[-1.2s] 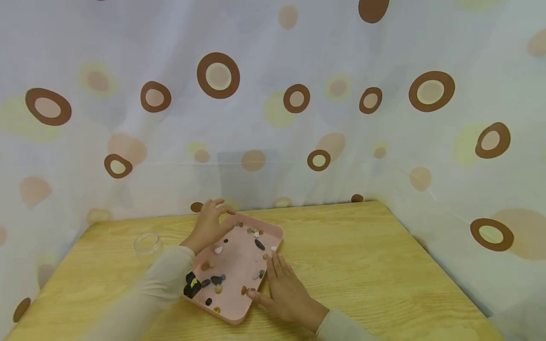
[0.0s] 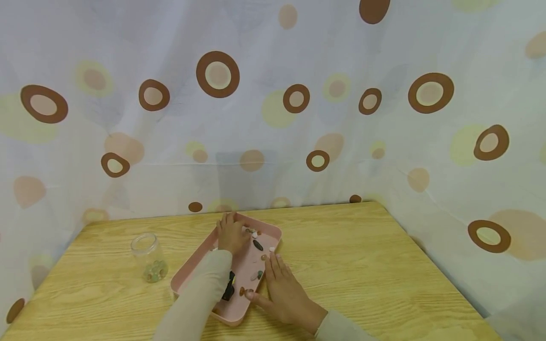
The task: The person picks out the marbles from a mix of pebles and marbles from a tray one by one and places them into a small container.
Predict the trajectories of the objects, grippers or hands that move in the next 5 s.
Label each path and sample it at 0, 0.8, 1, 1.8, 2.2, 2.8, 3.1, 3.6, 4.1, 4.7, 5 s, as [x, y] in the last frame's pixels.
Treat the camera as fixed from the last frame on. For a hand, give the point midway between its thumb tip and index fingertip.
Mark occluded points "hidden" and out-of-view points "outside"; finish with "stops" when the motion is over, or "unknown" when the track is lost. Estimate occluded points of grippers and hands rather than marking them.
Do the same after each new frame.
pale green glass marble: [248, 230] hidden hidden hidden hidden [186, 217] [158, 230] [143, 240] stops
left hand: [255, 227] [254, 228] [254, 229] [256, 227] [250, 213] [196, 216] [168, 229] [154, 239] stops

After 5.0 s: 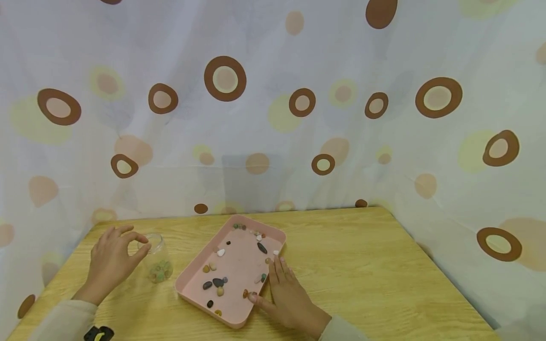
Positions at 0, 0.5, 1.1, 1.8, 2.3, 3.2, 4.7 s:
green glass marble: [235, 225] [235, 225] [235, 225] [235, 225] [235, 225] [235, 228] [178, 229]
left hand: [161, 243] [171, 227] [228, 203] [246, 222] [246, 222] [245, 228] [190, 226]

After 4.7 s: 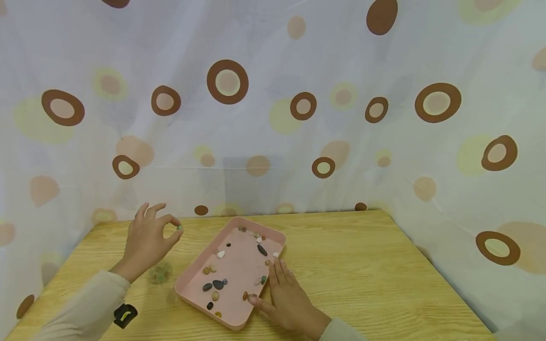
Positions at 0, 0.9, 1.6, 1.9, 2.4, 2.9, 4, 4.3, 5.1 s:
green glass marble: [180, 229] [157, 239] hidden hidden hidden hidden hidden hidden hidden
left hand: [191, 227] [166, 238] [165, 239] [173, 231] [218, 215] [243, 217] [248, 224] stops

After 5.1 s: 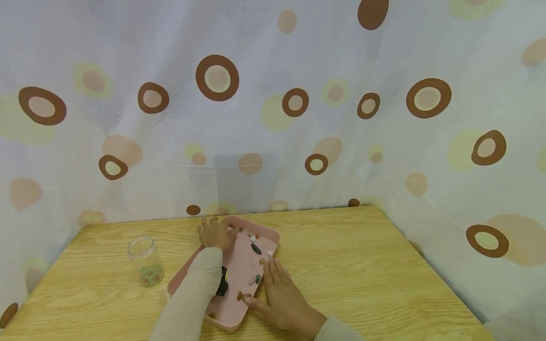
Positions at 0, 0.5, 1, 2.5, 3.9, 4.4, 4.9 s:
green glass marble: [231, 228] [234, 229] [235, 230] [144, 240] hidden hidden hidden
left hand: [241, 227] [246, 230] [247, 231] [156, 239] [152, 245] [187, 228] [239, 216]

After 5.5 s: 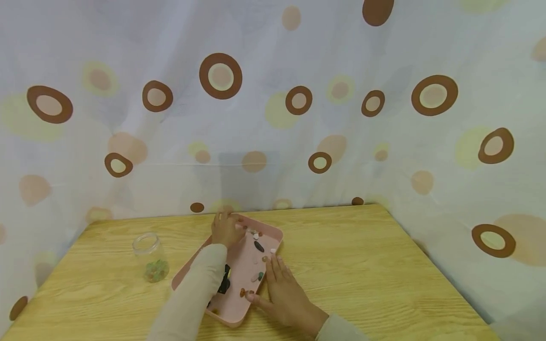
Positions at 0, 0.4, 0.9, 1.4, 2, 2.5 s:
small brown marble: [245, 226] [244, 226] [242, 229] [240, 228] [231, 224] [172, 232]
left hand: [252, 222] [252, 225] [252, 228] [249, 226] [239, 224] [183, 231]

